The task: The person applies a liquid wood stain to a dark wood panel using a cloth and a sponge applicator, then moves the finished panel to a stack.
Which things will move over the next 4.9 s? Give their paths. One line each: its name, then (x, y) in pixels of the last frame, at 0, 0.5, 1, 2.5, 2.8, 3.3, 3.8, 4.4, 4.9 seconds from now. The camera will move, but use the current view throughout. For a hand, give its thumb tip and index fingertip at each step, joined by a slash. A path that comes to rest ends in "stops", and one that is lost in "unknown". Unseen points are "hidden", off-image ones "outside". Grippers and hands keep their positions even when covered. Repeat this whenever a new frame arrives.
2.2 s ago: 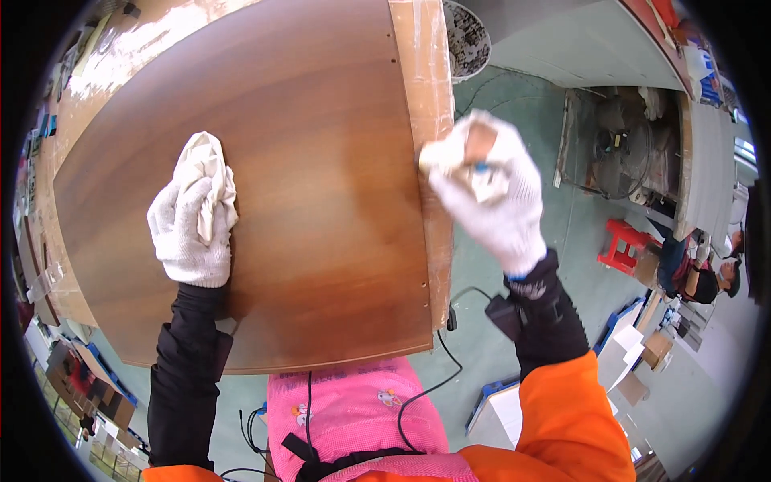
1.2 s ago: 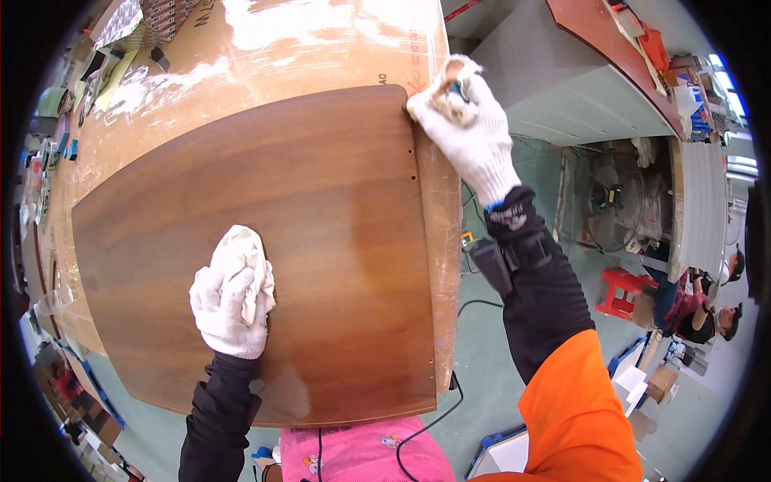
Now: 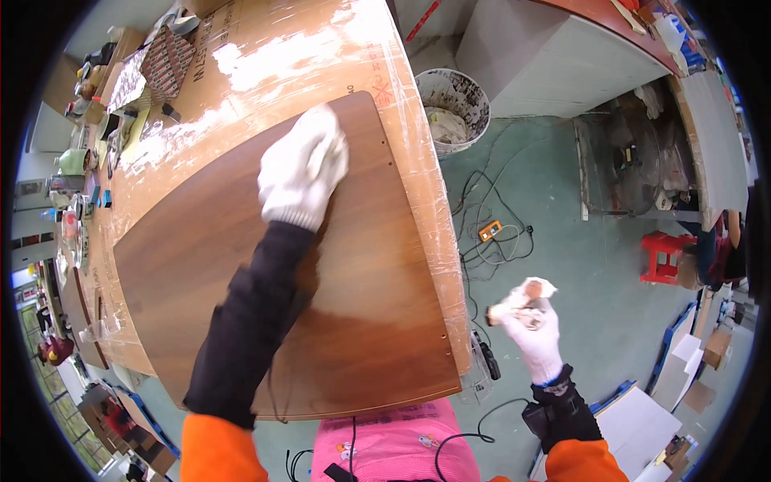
white wiping cloth: (325, 147) (406, 178) (376, 106) (377, 126) (400, 184) (395, 221) (457, 410) (415, 346) (255, 382)
cloth-wrapped sponge applicator: (520, 304) (542, 347) (545, 360) (530, 375) (498, 392) (438, 440) (544, 428) (537, 421) (499, 434)
left hand: (334, 154)/(327, 134) (419, 212)/(415, 182) (382, 127)/(381, 104) (394, 135)/(377, 117) (405, 198)/(398, 180) (399, 243)/(394, 224) (456, 424)/(464, 417) (413, 374)/(402, 359) (259, 397)/(247, 390)
right hand: (501, 317)/(514, 292) (531, 360)/(541, 337) (533, 371)/(543, 351) (517, 385)/(526, 366) (495, 413)/(491, 376) (475, 447)/(399, 427) (570, 422)/(530, 424) (559, 417)/(522, 411) (523, 436)/(487, 411)

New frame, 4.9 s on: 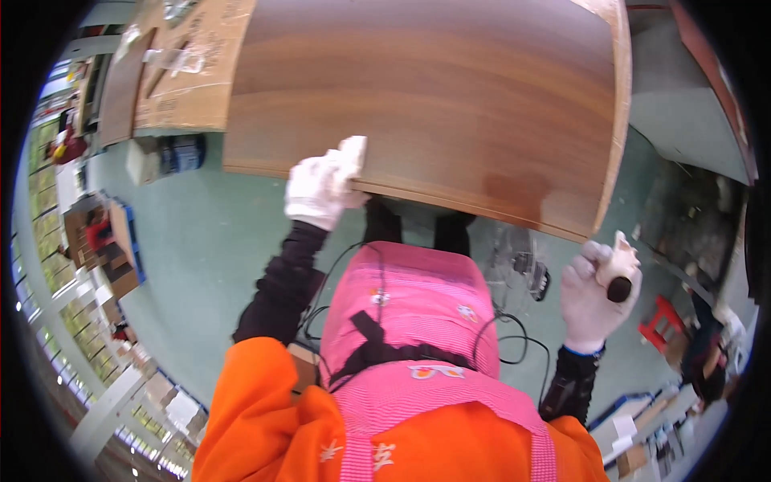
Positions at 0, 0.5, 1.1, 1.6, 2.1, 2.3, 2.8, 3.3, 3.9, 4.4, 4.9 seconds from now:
white wiping cloth: (349, 161) (314, 154) (237, 179) (196, 102) (216, 92) (199, 96) stops
cloth-wrapped sponge applicator: (619, 268) (470, 249) (461, 312) (464, 334) (453, 303) (405, 220) (224, 59) (185, 32) (101, 75) (114, 50) (169, 11)
left hand: (344, 179)/(338, 162) (295, 173)/(292, 156) (208, 165)/(216, 157) (159, 99)/(157, 82) (204, 100)/(192, 85) (190, 118)/(170, 103) (225, 54)/(235, 49) (195, 32)/(184, 32) (143, 54)/(143, 56) (133, 49)/(134, 51) (167, 15)/(184, 6)
right hand: (638, 273)/(621, 235) (500, 248)/(461, 216) (503, 325)/(436, 291) (498, 345)/(445, 311) (483, 312)/(444, 272) (433, 228)/(400, 197) (206, 105)/(209, 112) (129, 231)/(142, 229) (130, 312)/(130, 294) (66, 330)/(72, 323) (194, 249)/(209, 254)

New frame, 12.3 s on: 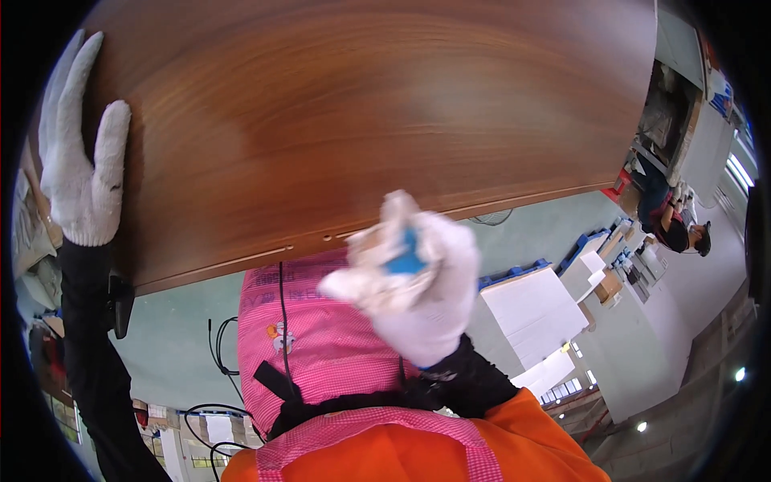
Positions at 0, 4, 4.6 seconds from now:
cloth-wrapped sponge applicator: (392, 255) (571, 205) (544, 220)
right hand: (374, 276)/(411, 224) (538, 198)/(583, 189) (496, 205)/(554, 192)

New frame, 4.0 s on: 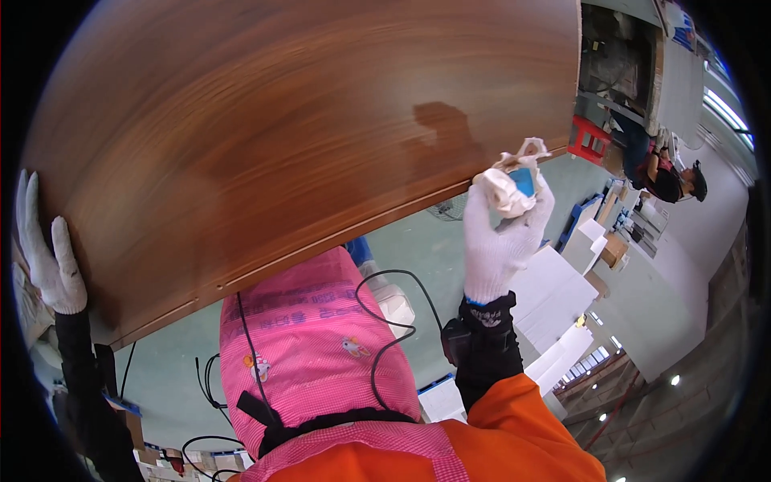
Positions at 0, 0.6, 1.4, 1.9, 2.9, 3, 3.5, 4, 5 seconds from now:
cloth-wrapped sponge applicator: (511, 183) (472, 210) (399, 219) (602, 199) (530, 242) (530, 247) (528, 256) (520, 257) (501, 261)
right hand: (471, 185)/(521, 162) (416, 205)/(474, 175) (368, 220)/(415, 183) (584, 190)/(587, 177) (528, 244)/(522, 237) (526, 249)/(521, 242) (525, 259)/(520, 251) (518, 259)/(513, 250) (499, 264)/(492, 257)

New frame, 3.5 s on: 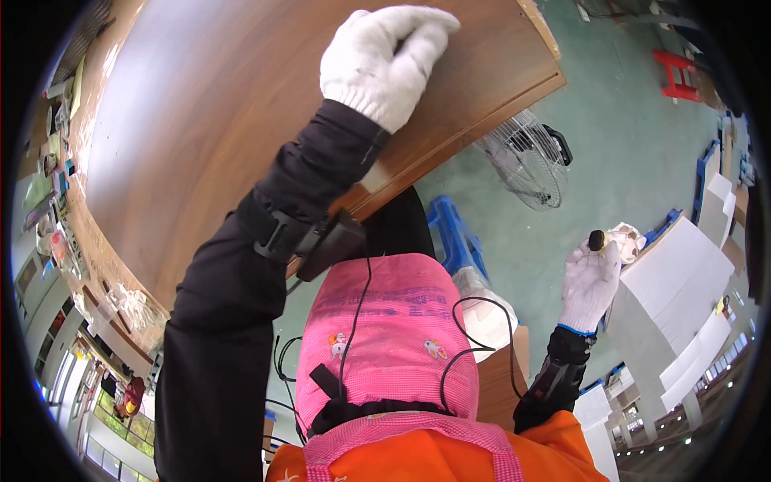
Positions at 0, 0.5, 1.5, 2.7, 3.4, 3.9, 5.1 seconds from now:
cloth-wrapped sponge applicator: (617, 242) (606, 245) (589, 253) (612, 207) (310, 240) (202, 314) (249, 360)
left hand: (438, 52)/(448, 39) (397, 213)/(436, 163) (362, 242)/(386, 184) (317, 207)/(263, 161) (279, 334)/(292, 323) (238, 325)/(250, 307) (252, 327)/(256, 311)
right hand: (613, 247)/(607, 237) (602, 249)/(598, 238) (586, 258)/(579, 250) (611, 215)/(600, 201) (321, 254)/(312, 239) (220, 335)/(210, 298) (244, 354)/(240, 358)

